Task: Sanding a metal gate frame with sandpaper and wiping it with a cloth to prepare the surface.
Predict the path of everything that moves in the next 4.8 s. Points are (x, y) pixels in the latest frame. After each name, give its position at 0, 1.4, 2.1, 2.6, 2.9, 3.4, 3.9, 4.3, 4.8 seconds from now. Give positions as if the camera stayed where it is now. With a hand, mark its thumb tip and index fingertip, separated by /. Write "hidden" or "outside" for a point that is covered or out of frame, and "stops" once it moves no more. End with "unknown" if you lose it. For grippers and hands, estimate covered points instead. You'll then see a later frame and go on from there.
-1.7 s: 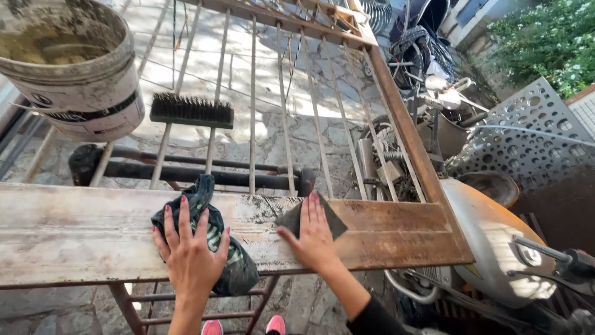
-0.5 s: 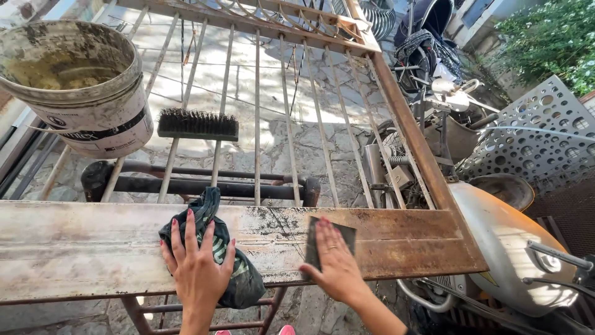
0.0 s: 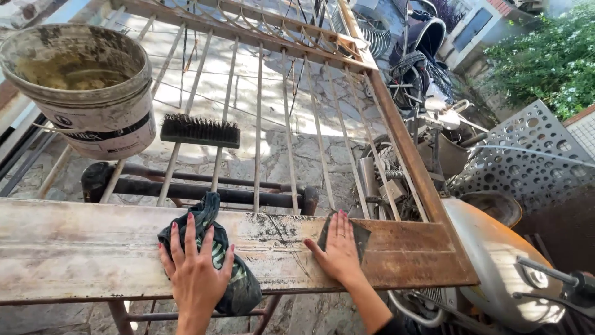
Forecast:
dark sandpaper sheet: (343, 240) (337, 242) (336, 240) (339, 252) (330, 253) (339, 251) (343, 244) (342, 238) (337, 249)
right hand: (305, 240)/(335, 214) (300, 238)/(328, 212) (301, 241)/(325, 213) (303, 264)/(323, 230) (294, 270)/(311, 230) (310, 268)/(323, 231) (309, 246)/(326, 214) (308, 237)/(328, 208) (299, 259)/(319, 221)

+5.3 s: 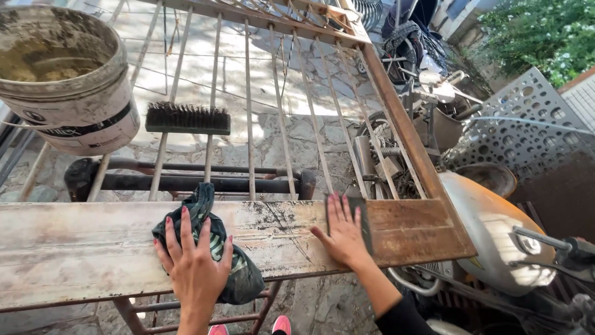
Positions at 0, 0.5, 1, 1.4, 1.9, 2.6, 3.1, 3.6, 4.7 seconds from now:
dark sandpaper sheet: (348, 224) (333, 230) (351, 227) (341, 234) (329, 247) (328, 233) (330, 246) (337, 228) (337, 226)
right hand: (311, 226)/(331, 196) (296, 250)/(312, 207) (315, 237)/(333, 201) (305, 247)/(322, 206) (302, 251)/(319, 215) (300, 230)/(312, 203) (304, 246)/(315, 217) (306, 229)/(325, 199) (305, 231)/(324, 198)

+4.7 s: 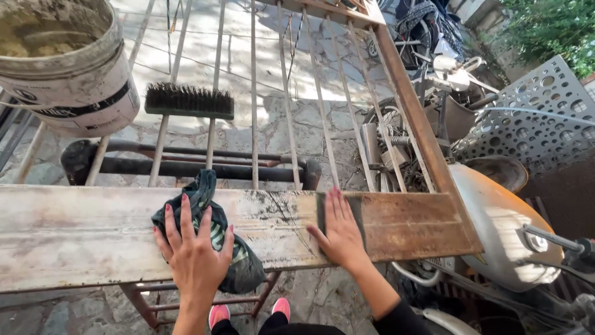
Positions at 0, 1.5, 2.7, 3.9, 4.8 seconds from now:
dark sandpaper sheet: (340, 221) (338, 220) (321, 216) (310, 222) (327, 239)
right hand: (307, 225)/(328, 191) (302, 225)/(324, 188) (282, 218)/(310, 186) (270, 239)/(293, 194) (291, 260)/(310, 215)

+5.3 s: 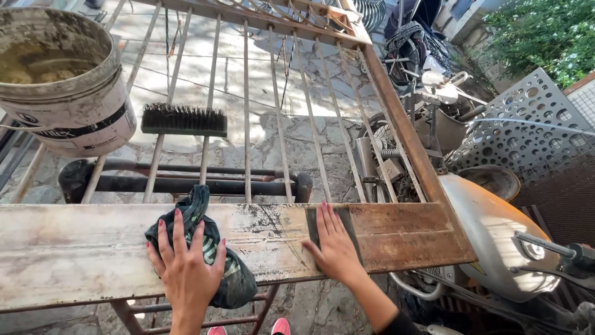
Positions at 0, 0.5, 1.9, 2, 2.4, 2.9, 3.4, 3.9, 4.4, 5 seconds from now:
dark sandpaper sheet: (334, 237) (324, 229) (345, 226) (337, 231) (337, 235) (342, 244) (328, 230) (303, 234) (310, 253) (307, 244)
right hand: (301, 242)/(319, 206) (290, 233)/(312, 201) (313, 222)/(336, 196) (304, 232)/(326, 199) (303, 236)/(329, 203) (310, 247)/(334, 215) (290, 226)/(318, 199) (264, 246)/(289, 206) (271, 277)/(291, 230) (263, 267)/(290, 219)

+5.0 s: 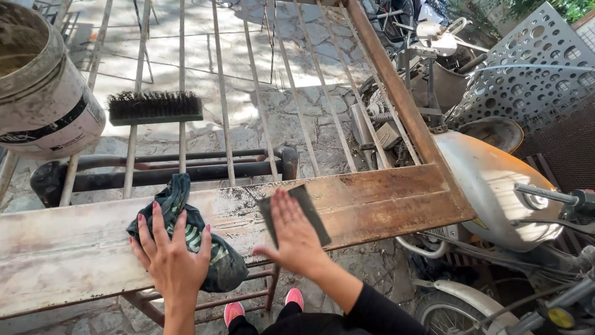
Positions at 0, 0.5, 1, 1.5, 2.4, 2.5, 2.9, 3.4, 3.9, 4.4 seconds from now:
dark sandpaper sheet: (294, 221) (313, 240) (329, 222) (310, 231) (326, 219) (313, 223) (324, 221) (345, 225) (322, 217) (327, 240)
right hand: (250, 247)/(275, 196) (273, 275)/(294, 218) (290, 246)/(314, 198) (273, 274)/(288, 211) (288, 243)/(310, 195) (273, 258)/(294, 201) (288, 254)/(305, 199) (310, 246)/(327, 200) (281, 246)/(303, 196) (293, 270)/(312, 222)

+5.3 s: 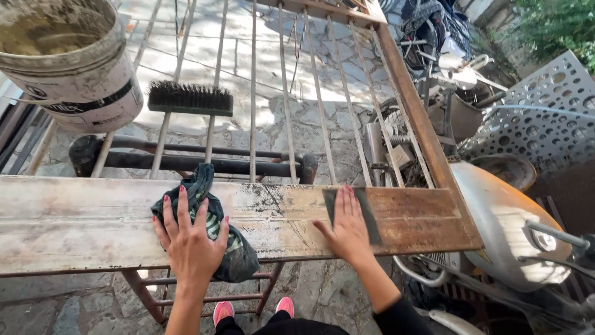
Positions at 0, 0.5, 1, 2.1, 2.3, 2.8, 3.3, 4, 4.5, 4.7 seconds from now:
dark sandpaper sheet: (351, 216) (340, 222) (343, 231) (334, 203) (312, 221) (311, 221) (321, 216) (335, 225) (323, 222) (305, 206)
right hand: (313, 219)/(341, 189) (300, 234)/(328, 196) (310, 251)/(328, 210) (309, 194)/(335, 176) (285, 228)/(308, 196) (281, 227)/(307, 194) (290, 220)/(318, 187) (305, 227)/(332, 196) (293, 222)/(321, 192) (271, 209)/(301, 179)

